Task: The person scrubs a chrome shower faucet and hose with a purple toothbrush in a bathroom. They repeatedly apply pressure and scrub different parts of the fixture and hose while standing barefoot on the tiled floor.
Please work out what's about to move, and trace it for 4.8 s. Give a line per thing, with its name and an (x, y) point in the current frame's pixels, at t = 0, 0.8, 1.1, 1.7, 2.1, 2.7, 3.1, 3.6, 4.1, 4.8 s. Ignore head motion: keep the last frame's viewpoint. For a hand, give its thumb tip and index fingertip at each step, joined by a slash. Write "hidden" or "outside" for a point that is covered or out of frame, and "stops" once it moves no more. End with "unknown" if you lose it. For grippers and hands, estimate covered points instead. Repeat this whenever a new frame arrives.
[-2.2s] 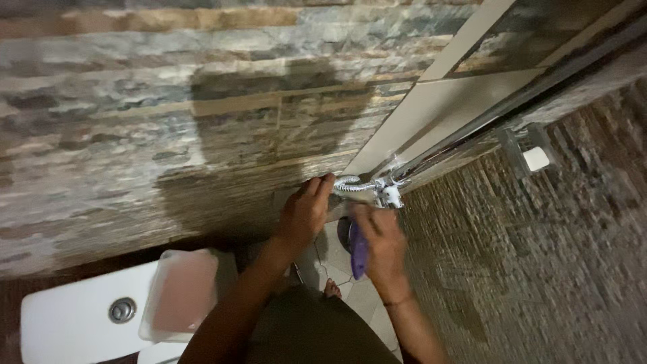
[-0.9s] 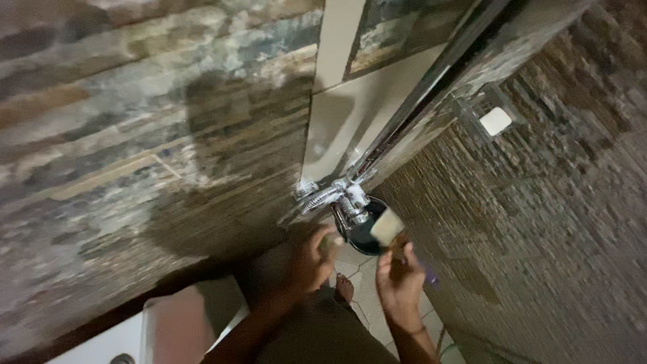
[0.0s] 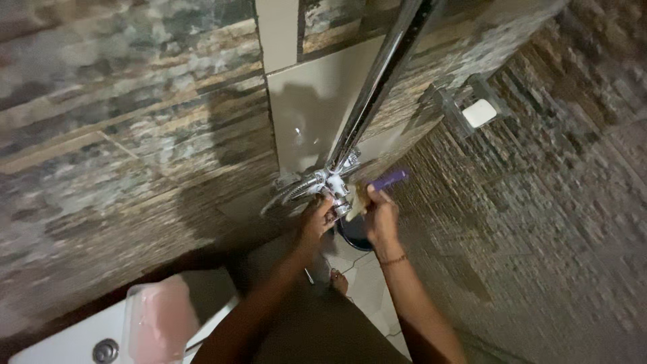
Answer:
purple-handled brush: (376, 188) (397, 220) (381, 229) (369, 202) (356, 197) (369, 183) (374, 196) (310, 259) (284, 228) (333, 235)
left hand: (329, 197)/(333, 200) (336, 193)/(347, 201) (329, 194)/(338, 195) (315, 192)/(324, 190) (324, 189)/(329, 186) (315, 189)/(330, 191) (317, 184)/(334, 188) (316, 174)/(331, 174) (294, 183)/(311, 182) (316, 184)/(329, 187)
right hand: (371, 185)/(366, 186) (368, 212)/(371, 198) (369, 221)/(364, 211) (359, 197)/(354, 198) (353, 183)/(343, 173) (358, 184)/(349, 175) (359, 183)/(346, 186) (315, 236)/(295, 220) (298, 217)/(284, 204) (331, 244)/(330, 235)

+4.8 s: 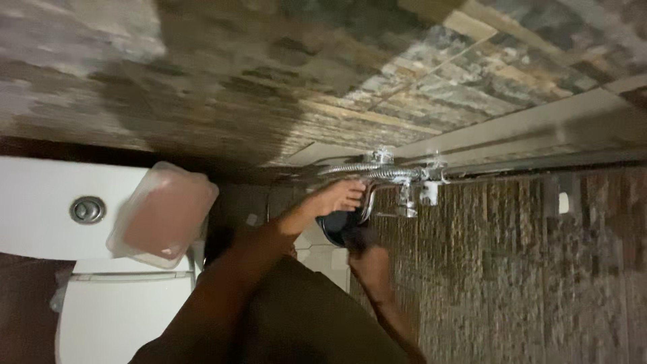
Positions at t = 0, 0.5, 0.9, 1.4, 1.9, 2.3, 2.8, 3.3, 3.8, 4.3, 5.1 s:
purple-handled brush: (358, 237) (422, 212) (415, 208) (413, 208) (388, 225) (399, 211) (396, 221) (410, 213) (405, 209) (421, 233) (439, 233)
left hand: (359, 182)/(363, 190) (364, 188)/(362, 190) (363, 180)/(365, 190) (356, 183)/(368, 188) (358, 183)/(369, 190) (358, 188)/(367, 194) (360, 187)/(368, 193) (361, 186)/(368, 191) (362, 186)/(366, 191) (360, 197)/(361, 199) (367, 215)/(369, 222)
right hand: (352, 243)/(355, 235) (415, 208)/(412, 202) (408, 211)/(404, 202) (417, 196)/(407, 194) (379, 219)/(376, 220) (398, 202)/(391, 196) (397, 210)/(392, 206) (405, 199)/(396, 196) (409, 196)/(398, 193) (407, 222)/(402, 221) (424, 220)/(429, 207)

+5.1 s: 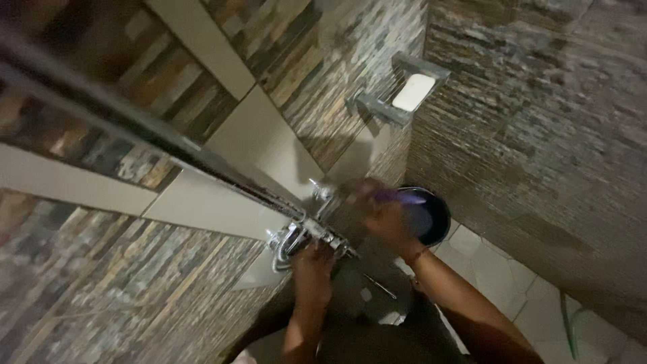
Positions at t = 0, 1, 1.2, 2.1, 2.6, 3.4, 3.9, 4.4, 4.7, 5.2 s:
purple-handled brush: (384, 195) (349, 179) (340, 181) (345, 216) (357, 211) (274, 254) (275, 252) (288, 246) (244, 260) outside
chrome shower hose: (278, 258) (278, 258) (278, 258) (278, 258) (276, 235) (274, 274) (265, 269) (267, 273) (281, 254) (277, 247)
left hand: (320, 243)/(331, 243) (323, 226)/(325, 227) (316, 222)/(321, 217) (285, 237)/(268, 223) (280, 241)/(277, 233) (279, 265)/(282, 264) (272, 274)/(274, 273) (266, 271)/(272, 265) (280, 256)/(284, 254) (286, 265)/(289, 263)
right hand: (359, 201)/(353, 188) (342, 186)/(330, 178) (341, 206)/(323, 186) (325, 227)/(318, 217) (328, 224)/(324, 207) (267, 276)/(253, 272) (263, 279)/(257, 273) (272, 270)/(269, 259) (218, 292)/(217, 267) outside

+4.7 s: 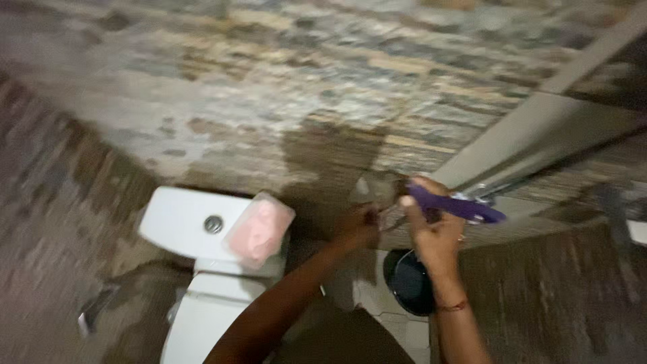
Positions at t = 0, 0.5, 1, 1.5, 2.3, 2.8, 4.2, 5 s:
purple-handled brush: (445, 203) (245, 217) (426, 221) (439, 230) (427, 237) (434, 241) (421, 241) (418, 245)
left hand: (380, 214)/(381, 215) (370, 223)/(370, 223) (375, 226)/(372, 220) (371, 218)/(369, 216) (372, 216)/(366, 213) (370, 225)/(370, 216) (360, 222)/(366, 215) (359, 228)/(369, 213)
right hand: (399, 200)/(407, 183) (245, 227)/(245, 215) (400, 219)/(403, 203) (410, 227)/(430, 214) (412, 234)/(412, 219) (414, 233)/(415, 222) (401, 249)/(399, 236) (406, 251)/(403, 234)

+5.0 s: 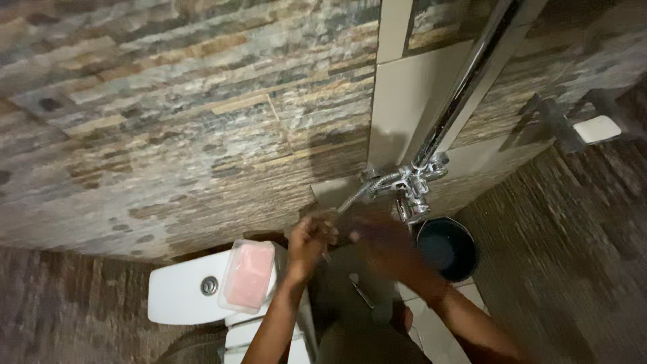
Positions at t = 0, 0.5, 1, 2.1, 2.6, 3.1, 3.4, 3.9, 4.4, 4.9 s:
purple-handled brush: (368, 231) (371, 231) (383, 225) (383, 206) (387, 186) (379, 195) (378, 199) (430, 188) (379, 208) (380, 195)
chrome shower hose: (342, 209) (341, 212) (341, 220) (340, 218) (342, 215) (342, 219) (339, 219) (347, 221) (333, 224) (333, 219)
left hand: (327, 232)/(330, 215) (331, 234)/(330, 232) (325, 232)/(335, 236) (334, 233)/(328, 232) (332, 235)/(325, 231) (334, 235)/(326, 235) (326, 234)/(323, 234) (339, 247)/(344, 246) (323, 249)/(325, 243) (326, 241)/(319, 242)
right hand: (359, 241)/(350, 225) (355, 240)/(348, 229) (367, 220)/(365, 212) (368, 222)/(361, 212) (369, 191)/(365, 174) (365, 219)/(365, 203) (374, 222)/(368, 192) (402, 189)/(402, 173) (354, 214)/(349, 207) (364, 197)/(362, 188)

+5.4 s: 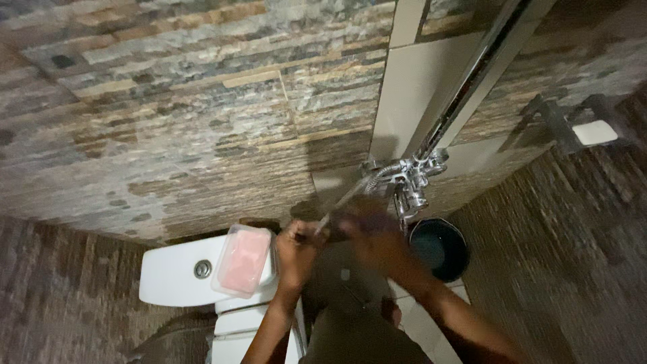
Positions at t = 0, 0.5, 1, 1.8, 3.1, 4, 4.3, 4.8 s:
purple-handled brush: (364, 221) (361, 220) (378, 190) (382, 188) (376, 169) (369, 209) (378, 190) (352, 233)
chrome shower hose: (333, 212) (332, 214) (328, 215) (329, 216) (316, 187) (311, 189) (311, 189) (318, 185)
left hand: (314, 223)/(319, 232) (321, 241)/(310, 218) (317, 243)/(302, 217) (313, 248)/(314, 231) (313, 207)/(312, 194) (304, 210)/(306, 192) (306, 209)/(311, 197) (303, 207)/(314, 199)
right hand: (345, 222)/(340, 210) (351, 229)/(345, 227) (358, 199)/(355, 188) (372, 199)/(367, 191) (354, 178)/(354, 168) (347, 206)/(332, 191) (359, 188)/(345, 179) (333, 231)/(326, 222)

